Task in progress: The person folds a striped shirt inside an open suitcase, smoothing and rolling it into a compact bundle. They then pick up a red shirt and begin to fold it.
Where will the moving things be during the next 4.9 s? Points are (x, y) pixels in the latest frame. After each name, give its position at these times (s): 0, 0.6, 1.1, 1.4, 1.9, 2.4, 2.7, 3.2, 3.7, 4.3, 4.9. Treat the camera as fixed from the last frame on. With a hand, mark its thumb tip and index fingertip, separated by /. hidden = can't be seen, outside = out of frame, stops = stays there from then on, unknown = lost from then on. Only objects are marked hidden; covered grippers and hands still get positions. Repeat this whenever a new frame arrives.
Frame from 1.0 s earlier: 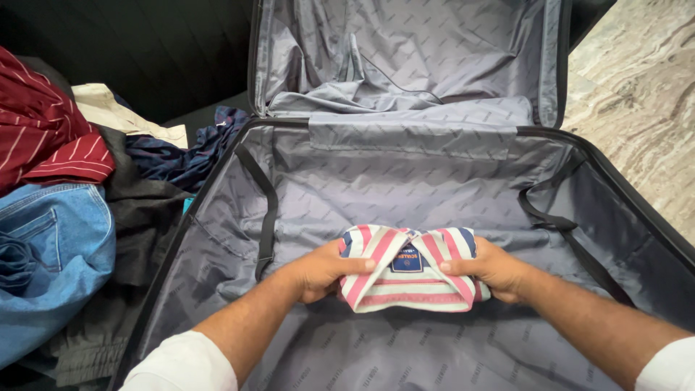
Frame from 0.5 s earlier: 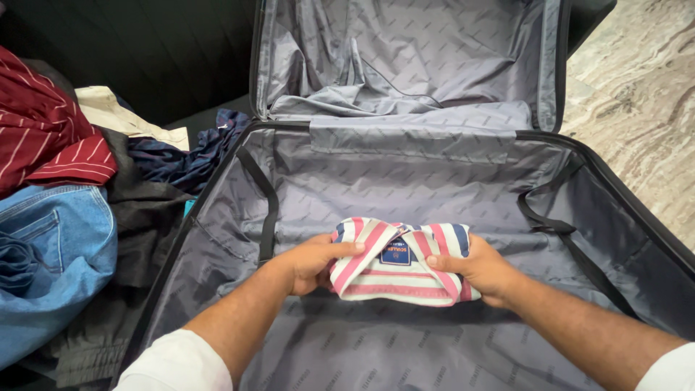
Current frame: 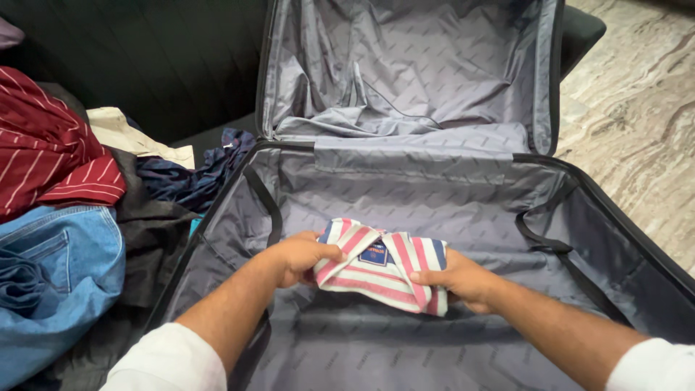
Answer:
pink and white striped shirt: (382, 267) (339, 196) (317, 189) (315, 188) (313, 188) (327, 202) stops
red pinstriped shirt: (49, 150) (49, 150) (49, 150) (49, 150) (49, 150) (49, 150) (49, 150) outside (85, 204) (139, 202) (182, 210)
left hand: (343, 259)/(346, 251) (310, 204)/(293, 184) (295, 203)/(273, 186) (292, 207)/(269, 194) (291, 206)/(264, 168) (214, 204)/(201, 188) (178, 218)/(134, 196) (324, 224)/(321, 203) (278, 182)/(261, 168) (245, 193)/(238, 186) (402, 251)/(394, 243)
right hand: (412, 276)/(409, 263) (376, 218)/(392, 193) (360, 283)/(356, 247) (360, 291)/(354, 255) (366, 293)/(357, 258) (350, 272)/(355, 253) (340, 292)/(342, 274) (350, 208)/(328, 225) (385, 261)/(382, 253) (447, 313)/(453, 290) (424, 256)/(424, 265)

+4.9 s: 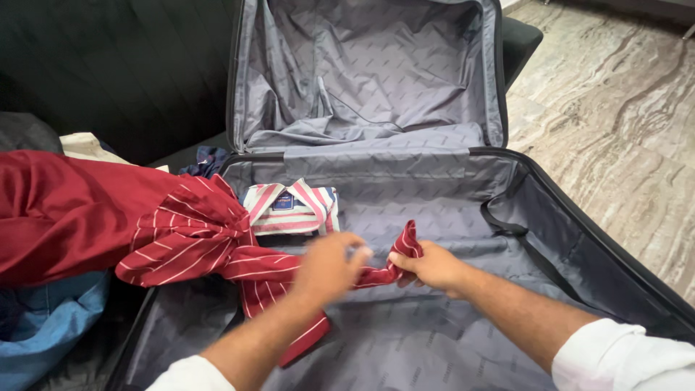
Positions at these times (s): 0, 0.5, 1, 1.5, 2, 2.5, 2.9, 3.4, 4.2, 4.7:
red pinstriped shirt: (152, 228) (153, 234) (194, 243) (225, 249) (279, 265) (371, 300) (365, 307) (363, 286) (364, 284) (359, 259)
left hand: (369, 252)/(362, 245) (226, 226)/(220, 222) (369, 257)/(357, 258) (326, 246)/(310, 220) (352, 280)/(326, 283) (372, 256)/(357, 249) (365, 263)/(357, 247) (311, 216)/(329, 224) (302, 237)/(294, 218) (250, 185)/(256, 197)
right hand: (393, 256)/(395, 265) (403, 297)/(422, 286) (381, 301)/(385, 225) (422, 273)/(410, 262) (475, 239)/(466, 225) (450, 225)/(452, 182) (401, 254)/(388, 230) (463, 214)/(455, 199) (477, 200)/(469, 201) (490, 176)/(491, 159)

